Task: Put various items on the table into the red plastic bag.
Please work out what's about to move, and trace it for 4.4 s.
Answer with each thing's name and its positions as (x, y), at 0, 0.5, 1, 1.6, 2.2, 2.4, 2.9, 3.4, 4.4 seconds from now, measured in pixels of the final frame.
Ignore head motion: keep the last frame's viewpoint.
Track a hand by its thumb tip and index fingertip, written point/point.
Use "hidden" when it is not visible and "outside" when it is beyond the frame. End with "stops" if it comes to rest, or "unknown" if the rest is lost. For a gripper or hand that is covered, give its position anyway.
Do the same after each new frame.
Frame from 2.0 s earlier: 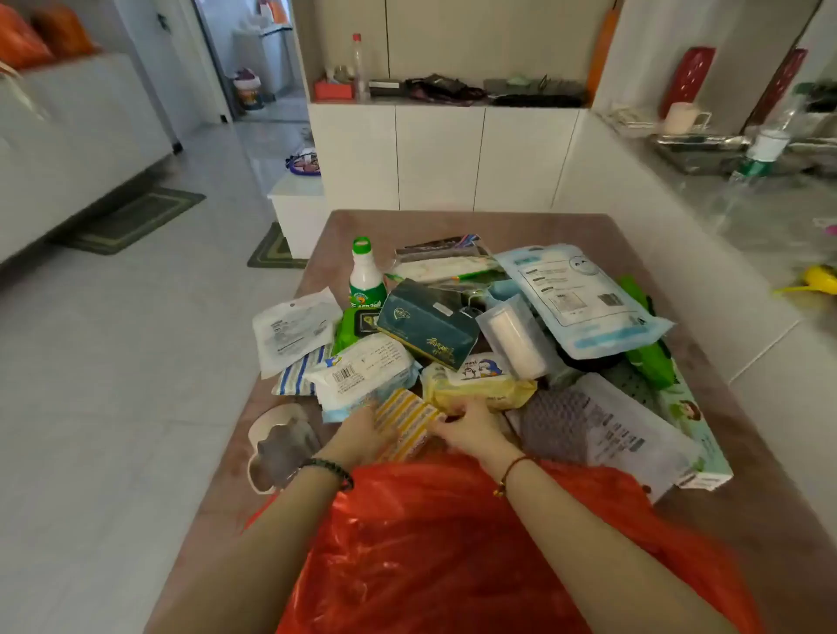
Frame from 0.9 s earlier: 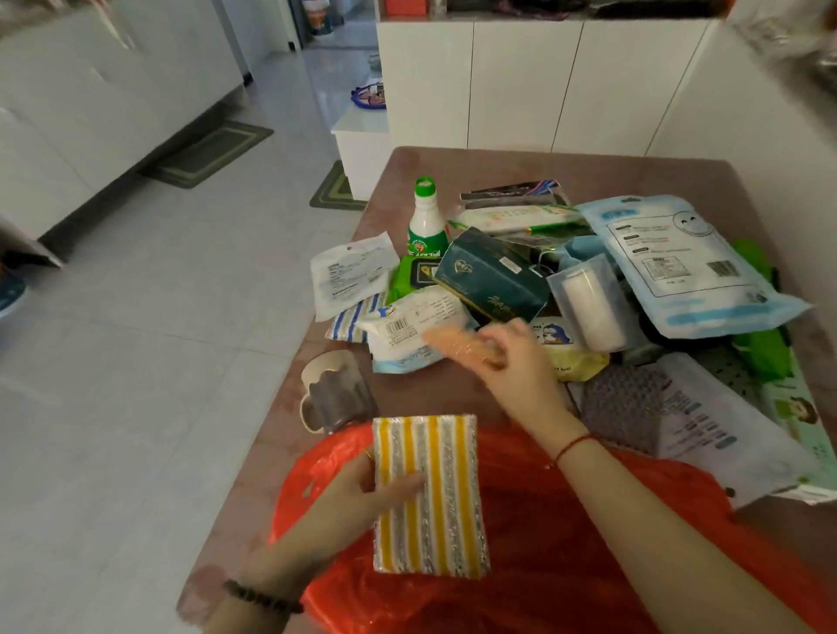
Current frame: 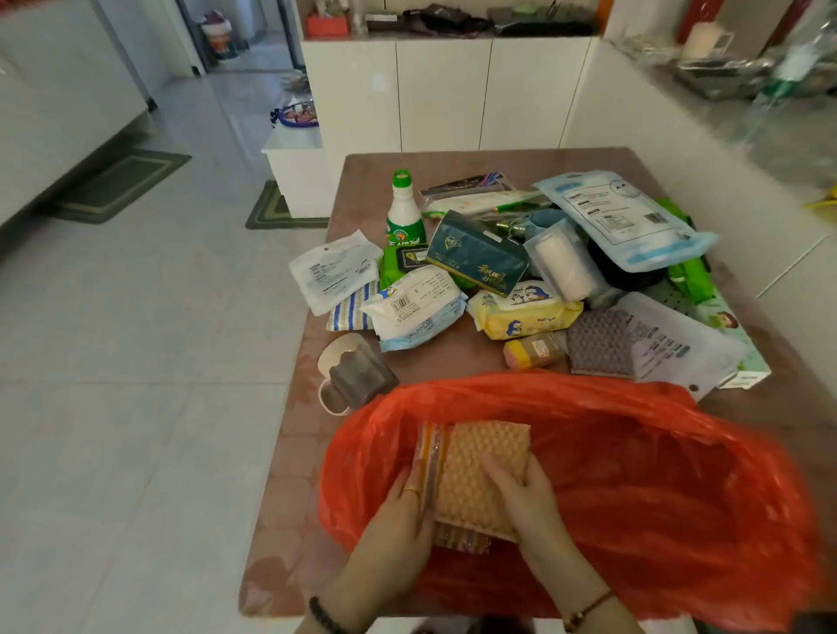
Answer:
red plastic bag: (575, 490) (575, 490) (575, 490) (572, 477) (563, 482) (554, 474) (554, 474) (547, 481) (570, 453)
yellow striped sponge: (434, 481) (462, 516) (462, 516) (462, 516) hidden hidden hidden hidden hidden
golden sponge: (481, 477) (450, 485) (469, 458) stops
gray sponge: (600, 344) (600, 344) (594, 342) (468, 505) (422, 462) stops
gray and cream mug: (356, 374) (356, 374) (356, 374) (356, 374) (356, 374) (355, 368) (370, 327) (549, 478) (505, 422)
left hand: (435, 495)/(425, 442) (456, 522)/(458, 462) (569, 355)/(572, 329) (442, 415)/(414, 375) (412, 435)/(408, 396) (359, 361)/(334, 345) (374, 320)/(350, 300) (473, 394)/(461, 381) (539, 350)/(521, 333)
right hand: (478, 454)/(489, 442) (576, 382)/(580, 366) (580, 358)/(614, 343) (472, 546)/(478, 493) (460, 431)/(466, 418) (449, 364)/(453, 338) (343, 362)/(399, 290) (523, 511)/(559, 433) (509, 347)/(533, 327)

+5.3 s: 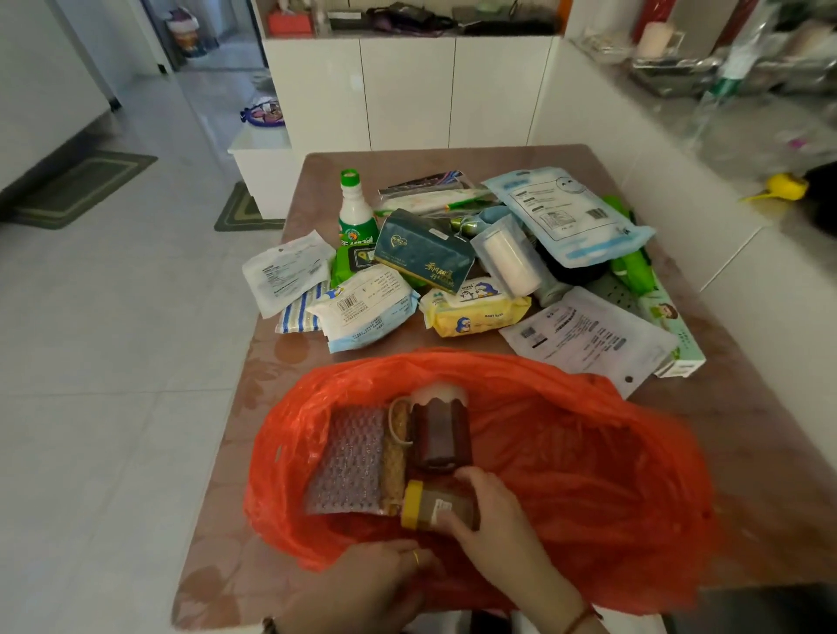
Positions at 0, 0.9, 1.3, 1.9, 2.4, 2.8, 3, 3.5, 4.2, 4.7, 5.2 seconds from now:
red plastic bag: (490, 477) (469, 457) (469, 457) (469, 457) (469, 457) (465, 472) (467, 473) (466, 453) (497, 397) (514, 391) (512, 421)
toothpick jar with yellow lid: (438, 507) hidden hidden (459, 498) stops
white printed pouch: (588, 340) (769, 297) (515, 305) (508, 333) (530, 407) (595, 581) (593, 544) (591, 475) hidden hidden hidden
blue and white pouch with smiley: (566, 213) (566, 213) (578, 213) (569, 163) (454, 449) (512, 511) (544, 461) (542, 435) (606, 372) stops
green wet wipes pack: (632, 259) (632, 259) (632, 259) (632, 259) (632, 259) (632, 259) (632, 259) (632, 259) (630, 226) (711, 214) (525, 406)
left hand: (424, 597)/(445, 574) (590, 318)/(567, 318) (503, 290)/(501, 277) (470, 301)/(491, 301) (441, 430)/(449, 420) (505, 486)/(517, 476) (521, 419)/(519, 407) (521, 406)/(472, 337) (544, 312)/(559, 304) (544, 302)/(549, 295) (559, 396)/(515, 369)
right hand: (437, 506)/(444, 473) (816, 308)/(810, 284) (596, 266)/(616, 228) (665, 221)/(628, 206) (544, 444)/(521, 425) (629, 395)/(616, 370) (639, 396)/(643, 359) (654, 482)/(654, 451) (608, 273)/(627, 231) (749, 192)/(751, 201) (531, 473)/(504, 438)

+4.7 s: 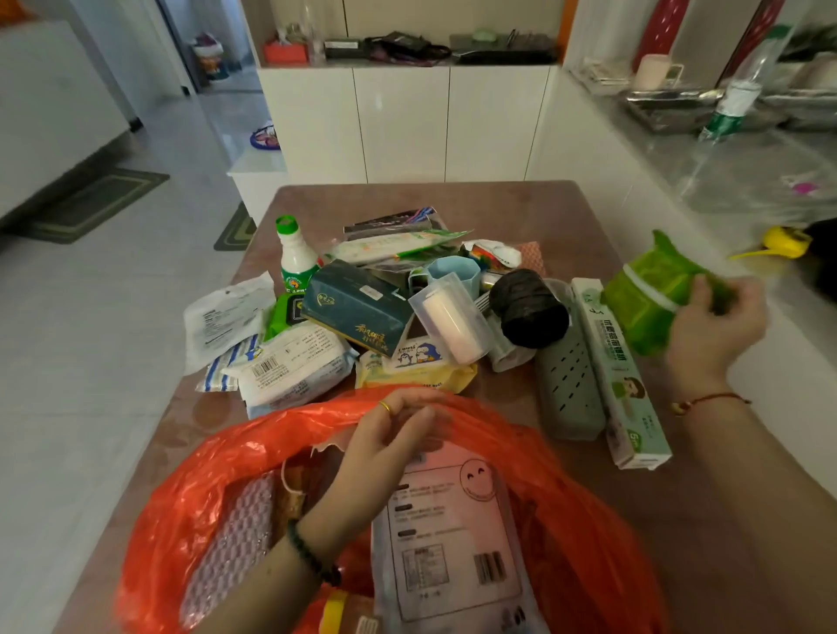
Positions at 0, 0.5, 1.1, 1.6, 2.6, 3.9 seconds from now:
red plastic bag: (386, 523) (367, 574) (363, 551) (383, 519) (409, 578) (326, 465)
green wet wipes pack: (660, 294) (403, 541) (480, 500) (474, 479) stops
black roll of garbage bags: (528, 309) (528, 309) (528, 309) (523, 304) (299, 572) (313, 551)
left hand: (434, 409)/(447, 396) (423, 548)/(401, 486) (495, 465)/(475, 446) (407, 446)/(403, 420) outside (303, 303)/(289, 295)
right hand: (702, 273)/(701, 286) outside/(353, 598) (551, 493)/(531, 464) (503, 322)/(543, 278) (320, 603)/(306, 536) (349, 359)/(352, 281)

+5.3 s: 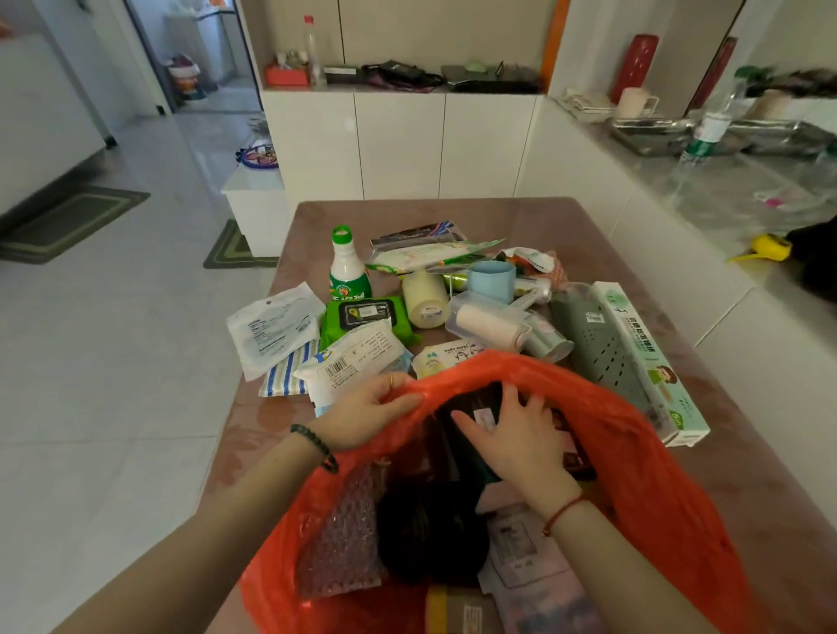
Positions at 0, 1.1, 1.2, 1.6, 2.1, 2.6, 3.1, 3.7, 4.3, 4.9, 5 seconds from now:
red plastic bag: (484, 510) (466, 460) (466, 460) (492, 517) (483, 510) (480, 516) (453, 529) stops
lint roller with clear cover: (489, 323) (519, 295) (547, 305) (492, 548) (410, 546) (345, 584) (340, 578) stops
blue and white baby wipes pack: (356, 365) (356, 365) (356, 365) (356, 365) (356, 365) (356, 365) (356, 365) (359, 367) (493, 400) (553, 557) (554, 560)
left hand: (427, 395)/(424, 403) (379, 339)/(378, 332) (370, 382)/(360, 349) (338, 574)/(250, 499) outside outside (244, 417)/(236, 393) (347, 361)/(333, 362) (471, 453)/(473, 430) (504, 604)/(540, 575) (502, 593)/(540, 573)
right hand: (456, 412)/(507, 369) (510, 326)/(537, 265) (534, 345)/(566, 266) outside/(518, 511) outside/(442, 558) outside/(344, 598) (379, 379)/(385, 332) (364, 345)/(392, 322) (547, 361)/(499, 360) (599, 548)/(577, 511) (598, 544)/(603, 505)

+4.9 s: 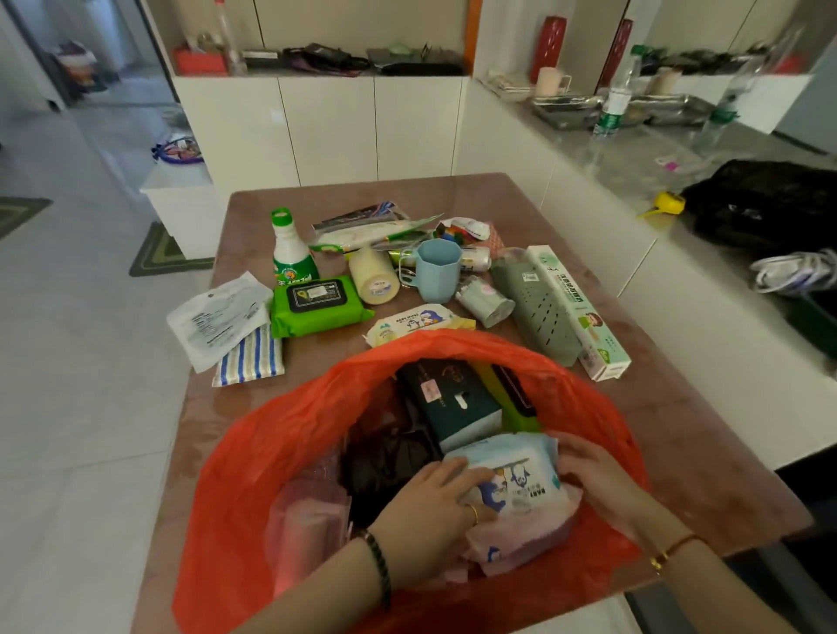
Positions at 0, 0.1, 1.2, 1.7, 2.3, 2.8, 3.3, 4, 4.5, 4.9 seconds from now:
red plastic bag: (412, 490) (412, 490) (412, 490) (412, 490) (454, 485) (453, 490) (389, 461) stops
yellow baby wipes pack: (418, 323) (418, 323) (414, 303) (464, 356) (430, 451) (372, 434) (379, 430) stops
green wet wipes pack: (319, 305) (319, 305) (319, 305) (319, 305) (319, 305) (319, 305) (319, 303) (331, 333) (397, 267) (430, 375)
left hand: (470, 527)/(499, 498) (468, 519)/(500, 497) (389, 300)/(359, 299) (421, 361)/(407, 310) (293, 391)/(316, 373) (323, 426)/(329, 402) (297, 315)/(279, 309) (300, 311)/(283, 320) (355, 274)/(395, 310) (420, 366)/(409, 343)
right hand: (548, 470)/(528, 444) (547, 466)/(549, 435) (431, 288)/(438, 291) (503, 323)/(493, 318) (468, 434)/(464, 429) (390, 423)/(401, 410) (348, 298)/(360, 289) (360, 342)/(364, 341) (437, 266)/(431, 264) (528, 409)/(520, 372)

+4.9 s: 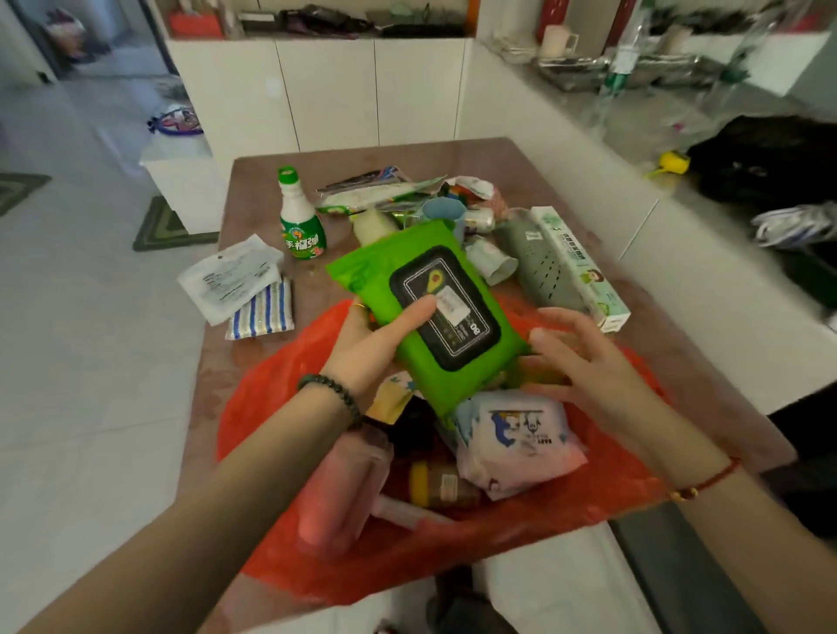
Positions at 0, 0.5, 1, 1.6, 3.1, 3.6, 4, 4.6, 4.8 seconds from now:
red plastic bag: (438, 451) (450, 433) (456, 430) (426, 405) (426, 405) (426, 405) (427, 442) (419, 429) (424, 432)
green wet wipes pack: (438, 314) (473, 438) (443, 452) (443, 479) stops
white pouch with green contents: (232, 277) (232, 277) (232, 277) (232, 277) (161, 176) (422, 256) (444, 345) (470, 392) (496, 406)
blue striped sponge: (262, 311) (262, 311) (262, 311) (262, 311) (292, 179) (435, 257) (488, 365) hidden hidden
left hand: (430, 302)/(418, 284) (416, 615)/(405, 558) (414, 509)/(411, 509) (351, 392)/(363, 389) (101, 201)/(91, 195) (369, 259)/(356, 245) (394, 598)/(402, 537) (384, 531)/(379, 500) (312, 436)/(282, 362)
right hand: (532, 333)/(525, 308) (479, 474)/(472, 408) (465, 474)/(447, 445) (429, 381)/(418, 372) (278, 203)/(281, 195) (460, 244)/(456, 215) (500, 378)/(476, 304) (457, 448)/(464, 371) (543, 398)/(562, 347)

